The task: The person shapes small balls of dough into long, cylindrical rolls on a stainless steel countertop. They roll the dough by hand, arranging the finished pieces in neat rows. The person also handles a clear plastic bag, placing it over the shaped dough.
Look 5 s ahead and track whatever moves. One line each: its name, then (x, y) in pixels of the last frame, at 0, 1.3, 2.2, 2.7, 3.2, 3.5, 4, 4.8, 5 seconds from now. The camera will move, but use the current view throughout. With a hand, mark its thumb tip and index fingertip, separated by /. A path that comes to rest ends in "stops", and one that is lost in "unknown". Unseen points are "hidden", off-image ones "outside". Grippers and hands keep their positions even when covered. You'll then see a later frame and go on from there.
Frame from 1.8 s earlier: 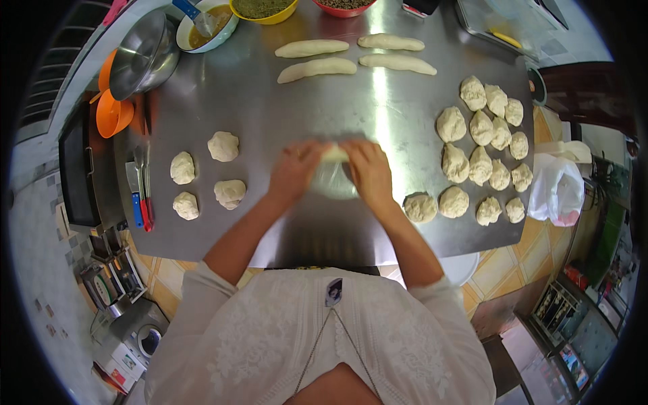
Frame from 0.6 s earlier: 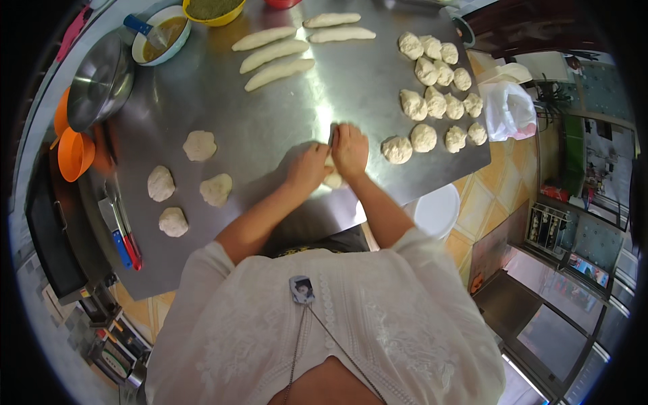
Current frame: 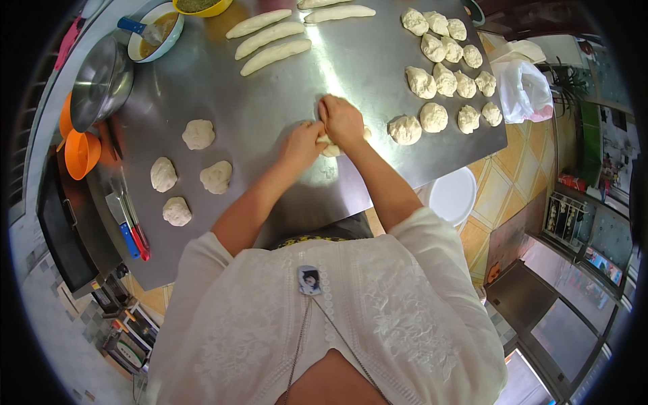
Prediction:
dough piece: (336, 143) (351, 90) (348, 30) stops
dough piece: (421, 82) (421, 82) (337, 154) (336, 136) (333, 140) (342, 115) (355, 87) (277, 78) (283, 74)
left hand: (323, 142)/(322, 134) (330, 100)/(344, 87) (325, 172)/(327, 147) (340, 151)/(331, 138) (327, 148)/(327, 140) (336, 90)/(336, 79) (353, 62)/(339, 34) (240, 104)/(233, 82) (211, 136)/(203, 121)
right hand: (320, 106)/(326, 107) (366, 106)/(356, 84) (346, 169)/(335, 160) (336, 103)/(336, 110) (335, 118)/(338, 118) (336, 84)/(339, 79) (364, 62)/(377, 44) (309, 73)/(303, 59) (346, 121)/(343, 112)

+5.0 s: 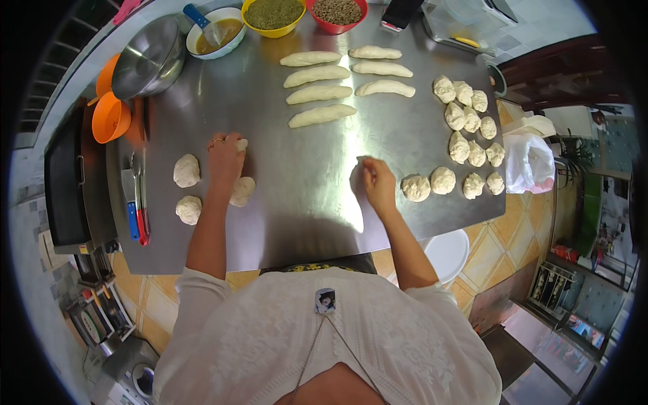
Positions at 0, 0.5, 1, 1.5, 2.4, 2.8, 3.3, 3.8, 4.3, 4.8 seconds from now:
dough piece: (234, 146) (347, 198) (347, 188) (358, 164) (362, 170) (364, 155) (377, 108) (387, 108) stops
dough piece: (186, 170) (186, 170) (186, 170) (186, 170) (186, 170) (186, 170) (186, 170) (186, 170) (196, 165) (345, 198)
left hand: (242, 151)/(239, 134) (349, 199)/(344, 177) (345, 185)/(338, 170) (362, 134)/(361, 125) (358, 185)/(359, 157) (352, 168)/(362, 148) (356, 120)/(363, 105) (302, 128)/(307, 109) (202, 151)/(195, 145) (350, 213)/(340, 195)
right hand: (367, 170)/(366, 161) (357, 158)/(360, 158) (345, 153)/(349, 151) (347, 141)/(349, 134) (365, 183)/(385, 166) (364, 160)/(374, 136) (398, 115)/(393, 100) (340, 121)/(334, 107) (366, 196)/(364, 186) (354, 173)/(358, 173)

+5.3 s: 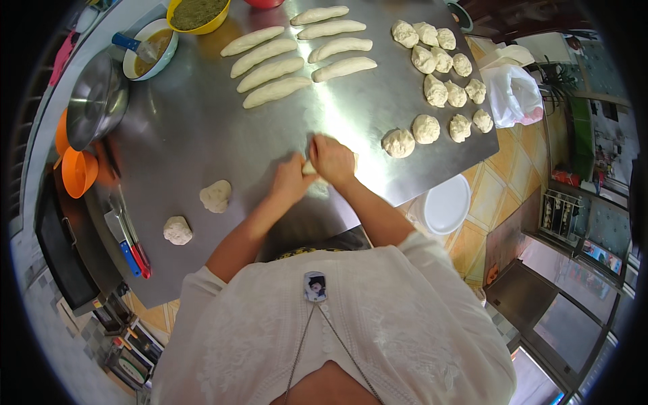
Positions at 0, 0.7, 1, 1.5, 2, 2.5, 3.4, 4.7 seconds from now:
dough piece: (319, 166) (324, 150) (335, 129) (320, 134) (287, 111) stops
dough piece: (216, 196) (216, 196) (216, 196) (216, 196) (218, 198) (343, 165) (328, 154) (351, 131)
left hand: (313, 177)/(305, 165) (326, 149)/(322, 130) (330, 111)/(318, 85) (296, 149)/(310, 129) (226, 203)/(213, 191) (340, 168)/(330, 147) (314, 135)/(316, 130) (332, 139)/(337, 126)
right hand: (312, 144)/(319, 146) (319, 145)/(328, 126) (340, 110)/(351, 89) (339, 135)/(328, 122) (348, 151)/(348, 139) (338, 125)/(344, 128) (326, 133)/(328, 128) (371, 134)/(367, 123)

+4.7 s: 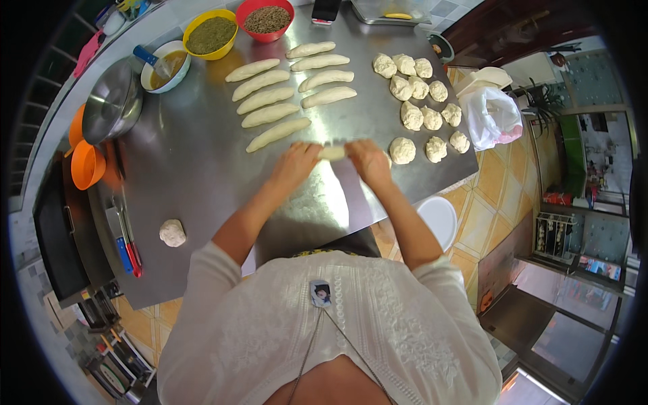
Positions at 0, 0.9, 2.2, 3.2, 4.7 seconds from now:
dough piece: (332, 153) (344, 115) (339, 115) stops
dough piece: (387, 160) (387, 160) (350, 187) (357, 163) (289, 157)
left hand: (316, 160)/(320, 149) (331, 136)/(327, 118) (344, 190)/(339, 183) (350, 163)/(351, 142) (272, 168)/(279, 153)
right hand: (351, 156)/(348, 147) (355, 101)/(351, 95) (345, 158)/(349, 162) (355, 164)/(361, 144) (311, 151)/(299, 143)

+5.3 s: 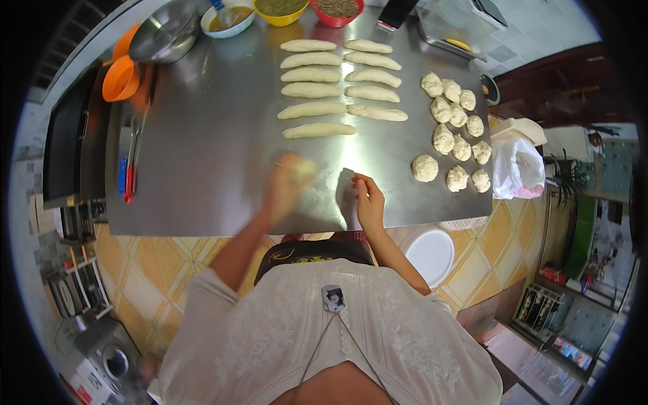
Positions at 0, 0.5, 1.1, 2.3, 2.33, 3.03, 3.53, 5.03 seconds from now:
dough piece: (300, 171) (368, 181) (367, 199) (381, 154) (382, 146) (375, 134) (364, 146) hidden
clear plastic bag: hidden hidden hidden hidden hidden hidden (475, 48) (410, 92)
left hand: (308, 177)/(301, 158) (366, 187)/(357, 174) (348, 201)/(352, 200) (366, 159)/(382, 150) (366, 153)/(381, 143) (295, 141)/(296, 123) (290, 129)/(283, 104) (371, 86)/(373, 79)
right hand: (358, 181)/(355, 176) (373, 149)/(377, 150) (360, 192)/(364, 193) (398, 163)/(394, 149) (397, 156)/(393, 142) (371, 137)/(367, 124) (476, 61)/(479, 54) (492, 75)/(485, 73)

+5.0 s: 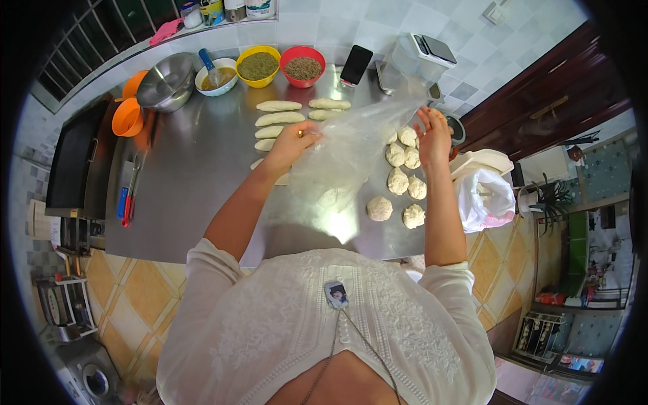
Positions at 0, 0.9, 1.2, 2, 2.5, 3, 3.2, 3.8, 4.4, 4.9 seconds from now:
clear plastic bag: (356, 142) (378, 127) (376, 109) (343, 131) (376, 139) (373, 149) (379, 151) (397, 169) (405, 143) (384, 125)
left hand: (323, 140)/(327, 133) (329, 122)/(328, 105) (310, 89)/(312, 93) (352, 173)/(357, 143) (310, 139)/(315, 130) (307, 145)/(311, 131) (333, 141)/(326, 128) (344, 159)/(333, 158) (331, 122)/(331, 125) (316, 74)/(314, 74)
right hand: (431, 115)/(427, 114) (418, 89)/(409, 85) (498, 114)/(482, 97) (384, 129)/(372, 123) (443, 137)/(430, 138) (443, 135)/(429, 130) (441, 132)/(426, 127) (460, 135)/(443, 138) (473, 105)/(455, 98) (468, 115)/(465, 116)

